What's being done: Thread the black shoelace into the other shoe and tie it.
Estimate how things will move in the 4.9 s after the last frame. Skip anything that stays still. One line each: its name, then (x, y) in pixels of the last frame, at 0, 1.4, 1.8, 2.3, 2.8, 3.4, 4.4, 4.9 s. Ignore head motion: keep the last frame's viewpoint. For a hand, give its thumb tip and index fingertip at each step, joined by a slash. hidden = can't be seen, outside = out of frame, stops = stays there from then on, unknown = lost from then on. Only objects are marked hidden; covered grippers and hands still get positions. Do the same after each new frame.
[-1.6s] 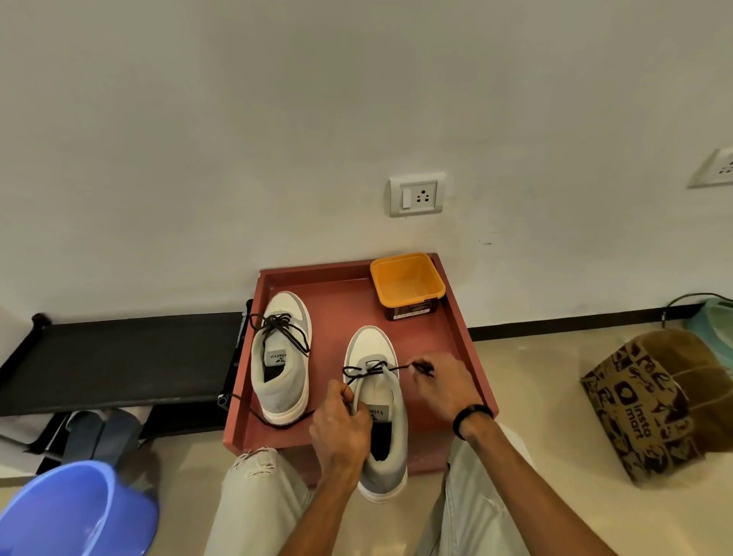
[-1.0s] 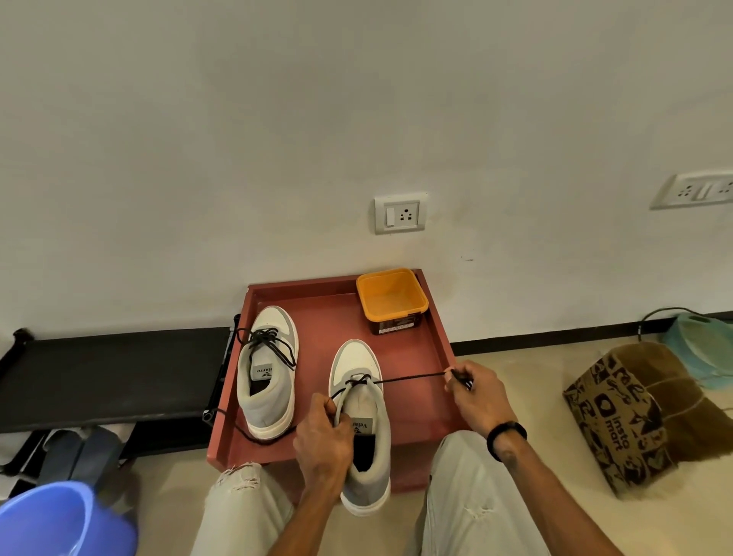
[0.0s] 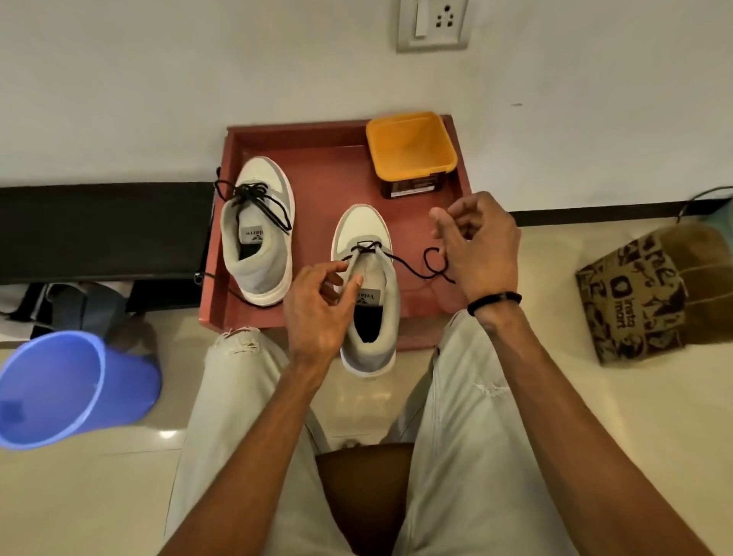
white and grey sneaker: (366, 291) (362, 290) (361, 289) (360, 289) (359, 290) (359, 289) (374, 301) (372, 312)
black shoelace: (373, 248) (367, 249) (366, 248) (365, 245) (366, 245) (365, 244) (364, 259) (369, 270)
left hand: (359, 273)/(343, 263) (355, 275)/(346, 271) (358, 273)/(348, 261) (343, 267)/(347, 257) (340, 271)/(347, 260) (335, 259)/(353, 262) (319, 295)/(305, 289) (347, 290)/(345, 296)
right hand: (437, 208)/(450, 214) (371, 268)/(369, 265) (372, 268)/(369, 264) (364, 262)/(364, 257) (362, 264)/(363, 262) (359, 264)/(356, 260) (390, 273)/(399, 277) (387, 288)/(398, 296)

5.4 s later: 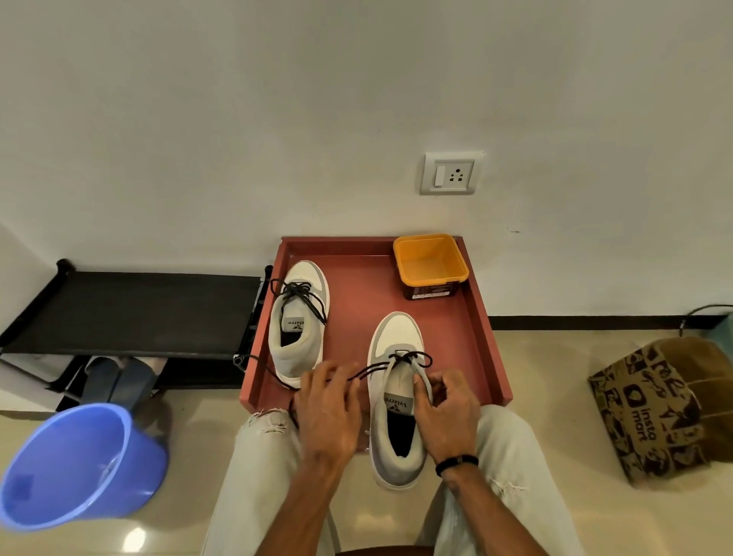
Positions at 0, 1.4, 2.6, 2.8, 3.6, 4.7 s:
white and grey sneaker: (397, 399) (398, 396) (403, 383) (403, 383) (402, 392) (403, 393)
black shoelace: (395, 359) (386, 355) (373, 411) (375, 372) (398, 350) (402, 347)
left hand: (353, 383)/(352, 368) (339, 299)/(359, 298) (406, 317)/(421, 327) (395, 304)/(401, 307) (401, 357)/(401, 352) (410, 362)/(417, 357)
right hand: (417, 379)/(427, 389) (415, 370)/(424, 378) (388, 397)/(385, 388) (380, 405)/(380, 398) (423, 350)/(412, 367) (422, 358)/(412, 353)

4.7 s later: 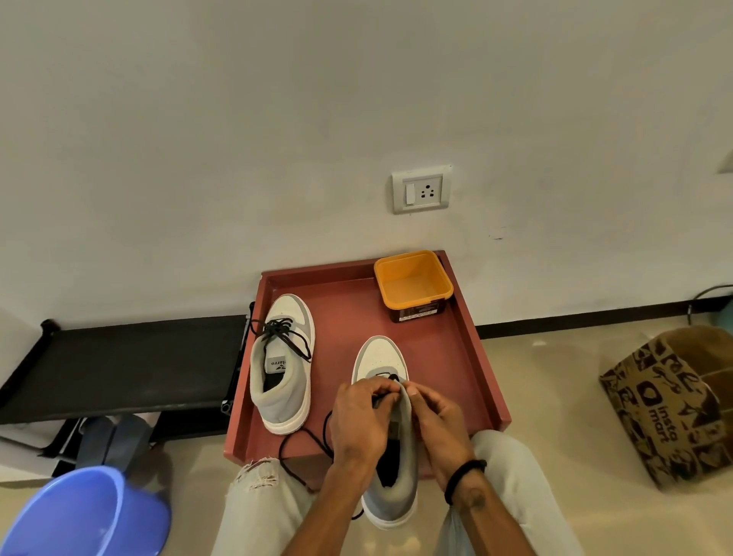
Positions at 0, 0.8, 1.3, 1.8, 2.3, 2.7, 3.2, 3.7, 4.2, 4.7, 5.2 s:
white and grey sneaker: (392, 430) (388, 431) (385, 427) (381, 425) stops
black shoelace: (387, 379) (385, 389) (381, 391) (378, 385) (379, 384) (374, 382) (374, 382) (374, 386) (381, 385) (371, 383) (370, 381)
left hand: (397, 394)/(403, 388) (376, 405)/(335, 375) (371, 409)/(324, 380) (362, 405)/(351, 402) (349, 375)/(353, 388) (315, 378)/(307, 363) (362, 397)/(357, 388) (394, 407)/(398, 394) (372, 417)/(379, 409) (362, 400)/(355, 397) (358, 390)/(360, 382)
right hand: (408, 390)/(398, 385) (411, 406)/(401, 404) (492, 343)/(476, 355) (437, 395)/(438, 413) (479, 361)/(468, 377) (429, 375)/(423, 404) (419, 385)/(421, 375) (411, 374)/(404, 368) (466, 359)/(465, 346) (380, 411)/(374, 398) (372, 404)/(367, 390)

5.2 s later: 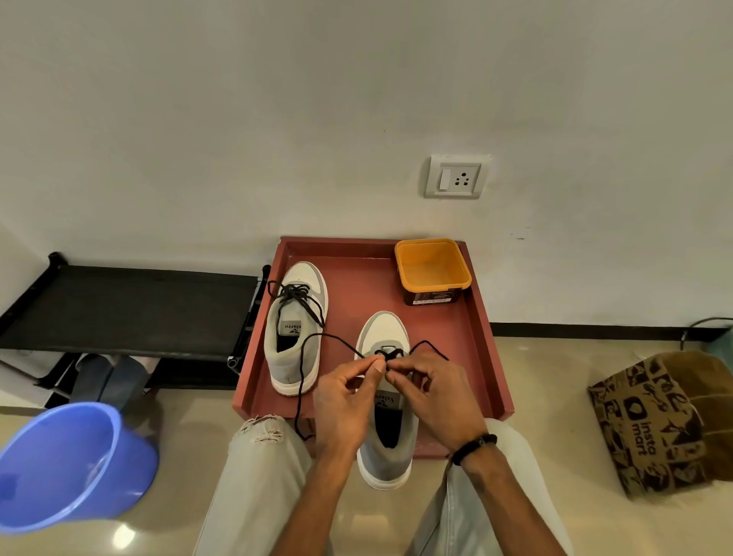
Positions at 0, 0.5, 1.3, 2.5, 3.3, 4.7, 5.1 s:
left hand: (377, 361)/(378, 355) (363, 365)/(369, 369) (365, 366)/(372, 364) (358, 388)/(344, 403) (374, 372)/(375, 368) (372, 378)/(370, 379) (353, 382)/(359, 382)
right hand: (389, 376)/(385, 362) (389, 367)/(386, 361) (380, 366)/(375, 366) (417, 371)/(425, 384) (415, 374)/(422, 380) stops

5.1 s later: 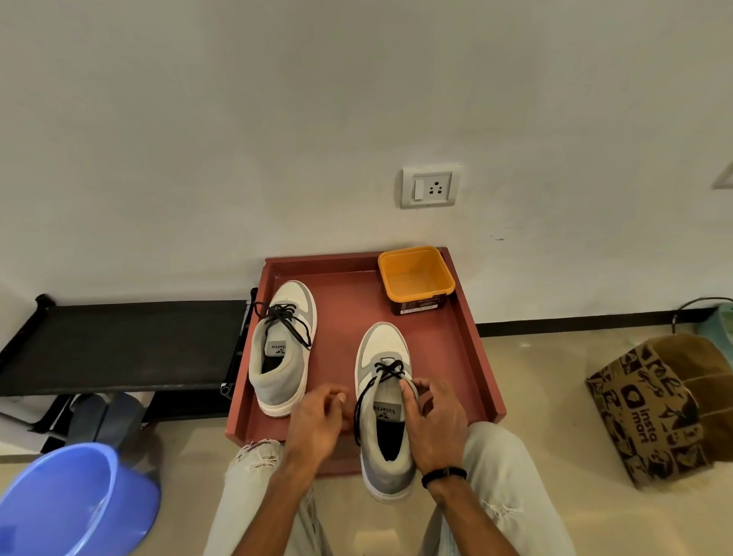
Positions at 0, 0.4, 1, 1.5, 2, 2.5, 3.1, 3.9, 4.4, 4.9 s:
black shoelace: (386, 370) (387, 370) (388, 366) (406, 358) (399, 363) (393, 367) (395, 367) (397, 365) (390, 369) (392, 373)
left hand: (344, 398)/(350, 398) (346, 387)/(348, 391) (366, 346)/(366, 343) (407, 360)/(414, 346) (399, 361)/(406, 348) (383, 365)/(383, 364) (393, 381)/(390, 380) (400, 381)/(400, 376) (379, 406)/(372, 358) (378, 400)/(350, 389)
right hand: (405, 384)/(410, 386) (399, 381)/(410, 381) (420, 364)/(420, 355) (421, 358)/(418, 352) (408, 358)/(408, 352) (400, 376)/(406, 371) (415, 376)/(406, 379) (414, 376)/(409, 380) (424, 373)/(422, 358) (493, 335)/(488, 338)

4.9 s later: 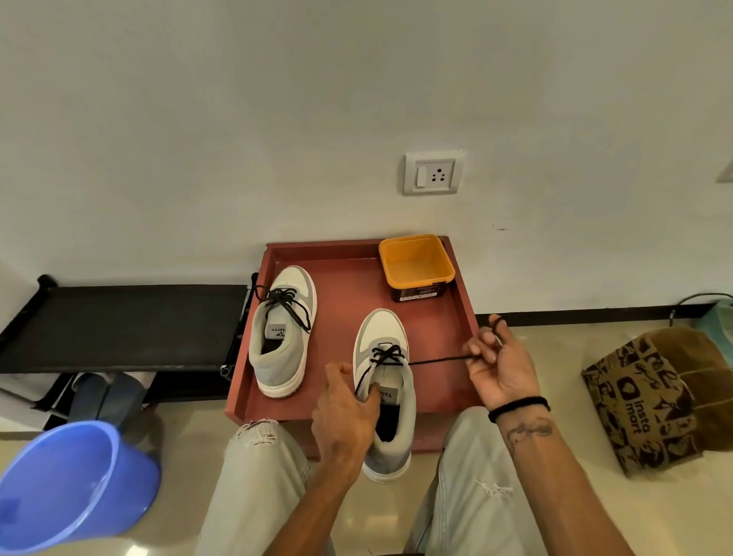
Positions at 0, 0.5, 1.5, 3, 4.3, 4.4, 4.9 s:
left hand: (376, 383)/(349, 372) (370, 378)/(361, 388) (405, 387)/(408, 377) (359, 372)/(367, 372) (299, 374)/(309, 369) (293, 377)/(300, 375) (335, 415)/(323, 418)
right hand: (491, 321)/(487, 324) (436, 371)/(436, 385) (451, 333)/(441, 319) (380, 374)/(375, 368) (407, 376)/(401, 352) (407, 376)/(407, 350) (409, 365)/(434, 374)

